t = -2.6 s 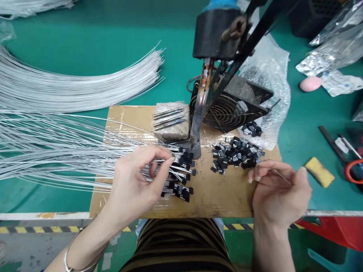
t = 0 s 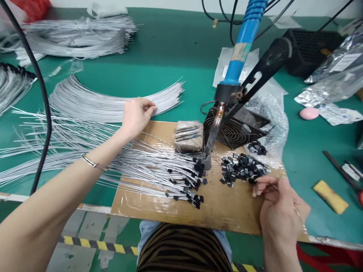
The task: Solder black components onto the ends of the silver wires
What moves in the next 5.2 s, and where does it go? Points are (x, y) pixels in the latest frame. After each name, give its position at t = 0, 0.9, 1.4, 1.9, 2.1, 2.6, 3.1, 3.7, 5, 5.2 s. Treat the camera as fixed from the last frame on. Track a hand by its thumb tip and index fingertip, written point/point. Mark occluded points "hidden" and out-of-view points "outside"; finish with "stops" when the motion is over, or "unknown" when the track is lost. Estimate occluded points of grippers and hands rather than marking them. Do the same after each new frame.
thin solder wire: (289, 202) (290, 202) (262, 204) (229, 207) (229, 207) (246, 193) (238, 202) (236, 197) stops
pair of silver wires: (108, 115) (108, 114) (110, 153) (130, 169) (133, 162) (140, 159) (142, 155) stops
left hand: (156, 108)/(156, 110) (153, 102)/(153, 104) (155, 159)/(149, 165) (167, 177)/(158, 190) unknown
right hand: (283, 178)/(262, 182) (279, 177)/(260, 181) (248, 185)/(234, 192) (202, 190)/(205, 202) (203, 190)/(205, 202) (225, 178)/(220, 190) (208, 183)/(201, 177) (209, 183)/(204, 182) (210, 179)/(207, 182) (214, 180)/(207, 179)

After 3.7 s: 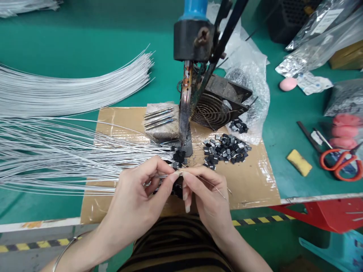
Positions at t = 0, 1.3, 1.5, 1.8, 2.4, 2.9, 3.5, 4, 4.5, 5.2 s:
thin solder wire: (214, 187) (214, 186) (215, 186) (215, 186) (215, 185) (216, 183) (214, 183) (244, 187) (249, 196) (234, 181)
pair of silver wires: (85, 159) (83, 158) (83, 158) (84, 157) (85, 158) (85, 159) (86, 158) (90, 164) stops
left hand: (176, 177)/(173, 182) (176, 174)/(176, 183) (176, 172)/(175, 181) (174, 170)/(173, 176) (175, 173)/(178, 177) (175, 174)/(177, 178) (176, 172)/(177, 175) (175, 166)/(176, 166) (175, 168)/(177, 169) (173, 165)/(173, 169)
right hand: (186, 176)/(181, 175) (187, 171)/(183, 175) (191, 172)/(183, 172) (187, 174)/(183, 172) (187, 174)/(183, 175) (187, 173)/(185, 177) (189, 170)/(185, 171) (218, 167)/(211, 166) (215, 170)/(218, 171) (203, 165)/(204, 162)

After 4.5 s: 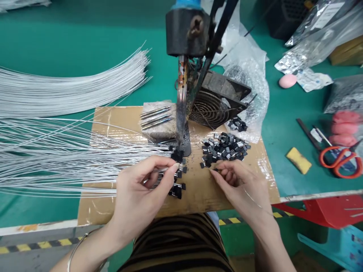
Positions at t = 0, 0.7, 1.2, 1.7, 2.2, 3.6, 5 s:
thin solder wire: (248, 196) (233, 181) (219, 178) (219, 178) (224, 185) (213, 176) (211, 179)
pair of silver wires: (84, 166) (84, 164) (88, 161) (90, 160) (90, 159) (87, 146) (83, 148)
small black component: (211, 168) (200, 166) (183, 168) (183, 168) (181, 163) (177, 148) (177, 147)
left hand: (172, 168)/(175, 170) (170, 165)/(171, 170) (177, 170)/(177, 176) (180, 168)/(180, 176) (178, 163)/(178, 170) (175, 147)/(175, 150) (174, 148)/(174, 151)
right hand: (214, 170)/(217, 171) (201, 165)/(201, 161) (189, 164)/(188, 163) (188, 164)/(187, 165) (209, 162)/(192, 150) (190, 157)/(197, 165) (189, 159)/(193, 167)

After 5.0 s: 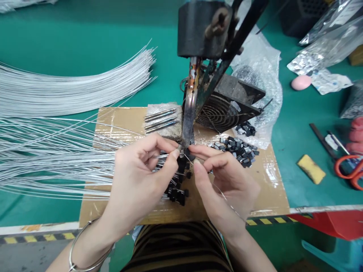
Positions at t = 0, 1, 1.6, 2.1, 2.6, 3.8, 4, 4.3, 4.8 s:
pair of silver wires: (84, 154) (84, 155) (81, 157) (79, 157) (78, 158) stops
right hand: (195, 167)/(200, 176) (193, 168)/(197, 174) (194, 168)/(196, 174) (193, 168)/(196, 172) (192, 169)/(197, 173) (191, 169)/(193, 170) stops

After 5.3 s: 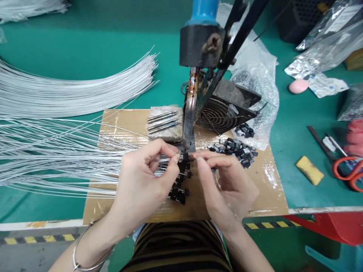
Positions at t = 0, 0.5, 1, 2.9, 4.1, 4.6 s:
thin solder wire: (220, 189) (272, 178) (265, 174) (210, 209) (218, 204) (217, 204)
pair of silver wires: (86, 157) (77, 161) hidden hidden hidden hidden
small black component: (182, 157) (173, 158) hidden hidden hidden hidden
pair of silver wires: hidden hidden hidden (52, 202) (74, 191) (79, 178)
left hand: (179, 158)/(178, 164) (164, 160)/(168, 163) (123, 113)/(118, 111) unknown
right hand: (199, 164)/(204, 165) (299, 168)/(255, 155) (284, 166)/(250, 160) (174, 203)/(174, 205) (182, 196)/(189, 206) (186, 191)/(187, 200)

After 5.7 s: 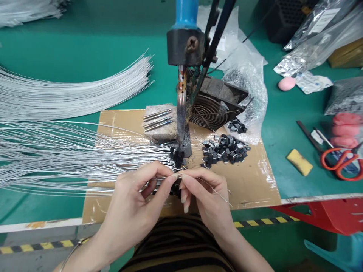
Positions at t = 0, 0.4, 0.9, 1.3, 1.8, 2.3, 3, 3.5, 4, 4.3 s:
left hand: (176, 178)/(176, 186) (174, 181)/(176, 189) (174, 179)/(176, 185) (174, 178)/(177, 183) (175, 177)/(179, 181) (174, 173)/(176, 178) (175, 175)/(179, 178) (175, 180)/(179, 182) (175, 177)/(179, 178) (174, 175)/(178, 176)
right hand: (183, 179)/(180, 178) (185, 179)/(182, 181) (187, 176)/(183, 179) (187, 174)/(184, 179) (187, 173)/(183, 178) (192, 171)/(183, 170) (185, 176)/(182, 175) (187, 175)/(186, 182) (188, 173)/(184, 176) (185, 174)/(182, 174)

